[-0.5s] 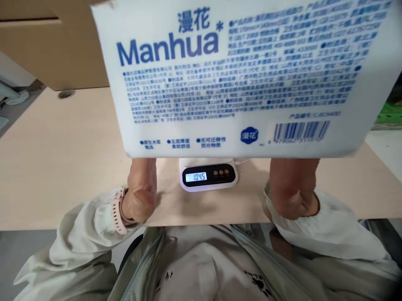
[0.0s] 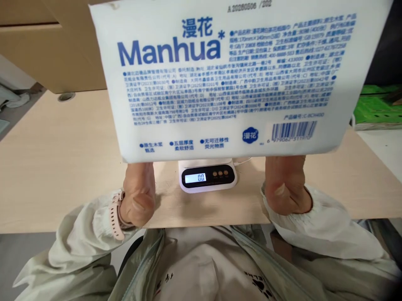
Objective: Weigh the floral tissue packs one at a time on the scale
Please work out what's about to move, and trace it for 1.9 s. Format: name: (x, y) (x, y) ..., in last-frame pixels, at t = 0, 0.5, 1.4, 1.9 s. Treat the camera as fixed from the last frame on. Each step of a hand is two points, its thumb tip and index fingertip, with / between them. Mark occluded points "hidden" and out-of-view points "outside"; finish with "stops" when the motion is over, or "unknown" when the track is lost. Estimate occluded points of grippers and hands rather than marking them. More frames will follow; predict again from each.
floral tissue pack: (232, 81) (208, 114) (204, 126) (204, 126)
left hand: (135, 194)/(154, 127) (157, 156)/(175, 123) (139, 145)/(160, 123) (134, 143)/(156, 123)

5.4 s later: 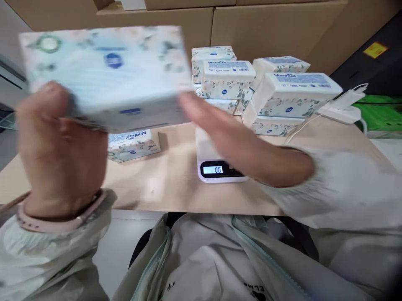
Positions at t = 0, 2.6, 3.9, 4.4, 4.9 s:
floral tissue pack: (133, 145) (133, 145) (133, 145) (133, 145) (155, 123)
floral tissue pack: (108, 77) (226, 130) (172, 101) stops
right hand: (169, 97)/(162, 98) (271, 141)/(256, 128) unknown

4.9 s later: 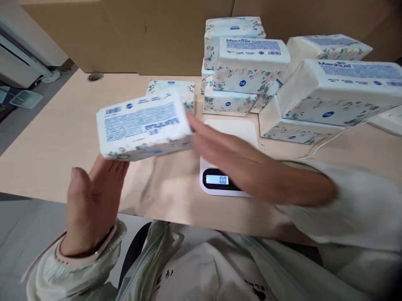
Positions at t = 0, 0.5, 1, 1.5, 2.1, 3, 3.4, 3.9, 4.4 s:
floral tissue pack: (146, 125) (239, 127) (238, 126) (238, 126) (238, 126) (182, 121) (169, 120) (180, 87) (180, 87)
floral tissue pack: (250, 64) (250, 64) (250, 64) (250, 64) (250, 64) (250, 64) (250, 64) (250, 64) (256, 83)
left hand: (73, 156)/(134, 126) (191, 140)/(204, 114) (166, 130)/(192, 117) stops
right hand: (193, 140)/(177, 108) (296, 149)/(283, 127) (311, 145)/(289, 136) (312, 145)/(286, 138) (314, 144)/(285, 139) (206, 155)/(199, 112) (195, 150)/(188, 123) (262, 81)/(289, 48) (281, 127)/(311, 65)

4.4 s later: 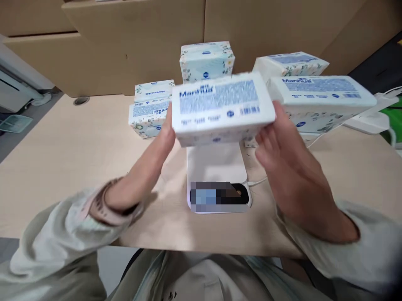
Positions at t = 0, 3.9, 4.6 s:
floral tissue pack: (223, 109) (148, 72) (148, 72)
floral tissue pack: hidden (218, 119) (219, 148)
right hand: (251, 148)/(266, 92) (255, 146)/(252, 111) (269, 182)/(269, 149)

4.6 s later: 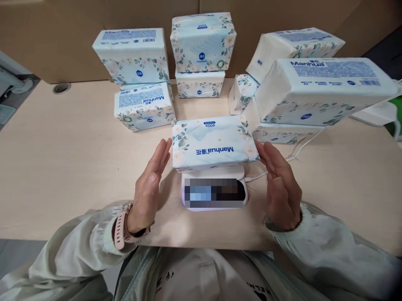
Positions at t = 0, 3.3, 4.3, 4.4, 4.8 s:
floral tissue pack: (203, 42) (219, 64) (215, 137) stops
left hand: (152, 170)/(164, 140) (192, 148)/(179, 92) (167, 178)/(167, 144) (167, 178)/(167, 144) (169, 177)/(170, 143)

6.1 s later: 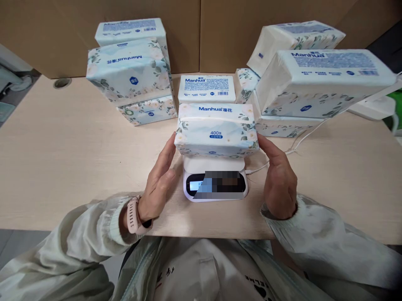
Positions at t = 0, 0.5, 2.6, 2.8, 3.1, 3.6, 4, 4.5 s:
floral tissue pack: (217, 129) (216, 129) (133, 130) stops
floral tissue pack: (207, 89) (207, 89) (206, 95) (208, 83) (220, 123) (218, 137) stops
left hand: (174, 169)/(177, 134) (175, 168)/(176, 133) (190, 87)/(187, 81) (186, 89)/(181, 69) (177, 180)/(165, 125) (162, 169)/(163, 134) (162, 167)/(167, 136) (162, 164)/(170, 135)

